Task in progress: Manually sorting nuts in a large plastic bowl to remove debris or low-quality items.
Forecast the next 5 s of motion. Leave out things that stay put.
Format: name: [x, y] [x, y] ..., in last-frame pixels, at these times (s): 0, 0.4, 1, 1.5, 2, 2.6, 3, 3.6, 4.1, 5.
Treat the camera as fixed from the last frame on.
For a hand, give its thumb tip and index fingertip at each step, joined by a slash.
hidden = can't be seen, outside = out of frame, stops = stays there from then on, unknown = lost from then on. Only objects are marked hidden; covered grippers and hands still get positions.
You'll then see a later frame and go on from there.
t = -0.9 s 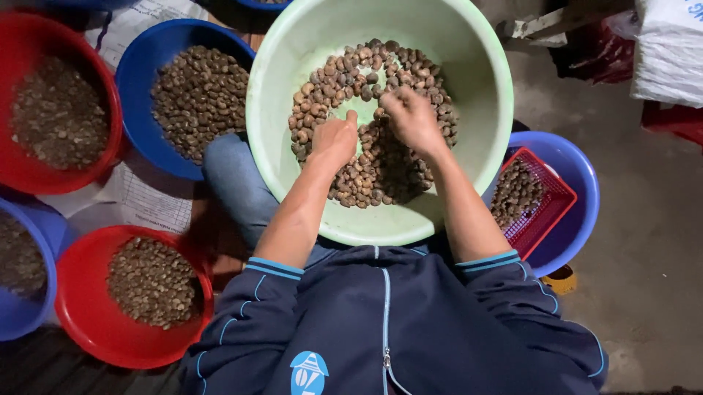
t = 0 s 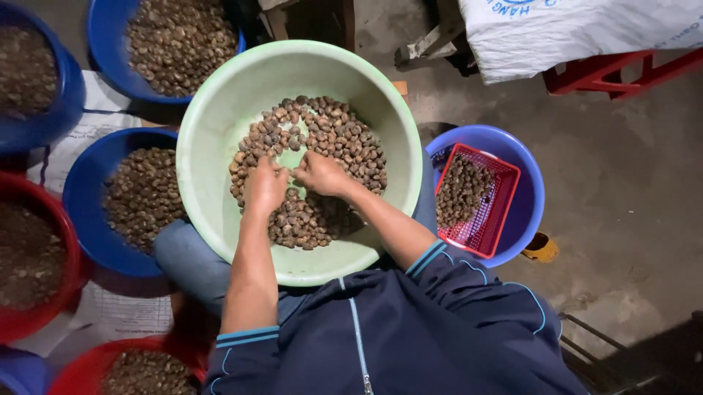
handful of brown nuts: hidden [318, 168] hidden hidden hidden hidden hidden hidden hidden [299, 181]
left hand: [280, 171]/[268, 164] [251, 145]/[254, 148] [269, 152]/[274, 157] [289, 177]/[290, 172] [294, 178]/[296, 190] [294, 187]/[293, 172] [291, 188]/[288, 174] [282, 170]/[282, 164] [282, 174]/[274, 160] [291, 155]/[287, 153]
right hand: [297, 171]/[305, 170] [311, 140]/[303, 153] [306, 170]/[317, 164] [307, 157]/[314, 166] [289, 134]/[292, 130] [315, 171]/[320, 158] [303, 175]/[298, 167] [314, 154]/[320, 150] [312, 173]/[311, 158] [283, 143]/[280, 158]

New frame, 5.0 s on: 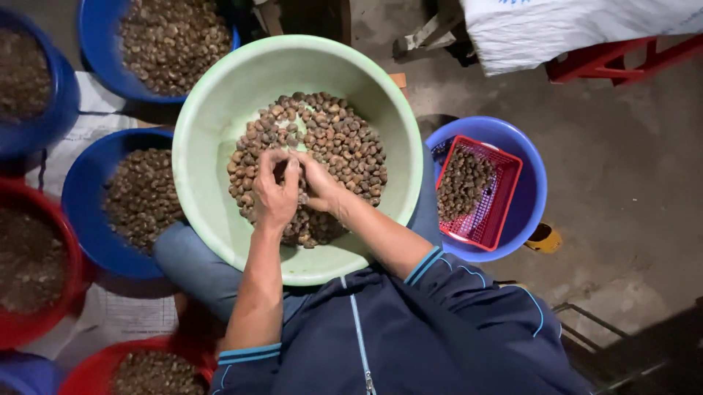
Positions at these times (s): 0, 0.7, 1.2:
handful of brown nuts: [302, 184] [407, 146] [477, 204]
left hand: [292, 159]/[288, 157] [267, 155]/[271, 153] [274, 160]/[273, 156]
right hand: [285, 146]/[282, 162] [414, 112]/[400, 123] [492, 189]/[477, 181]

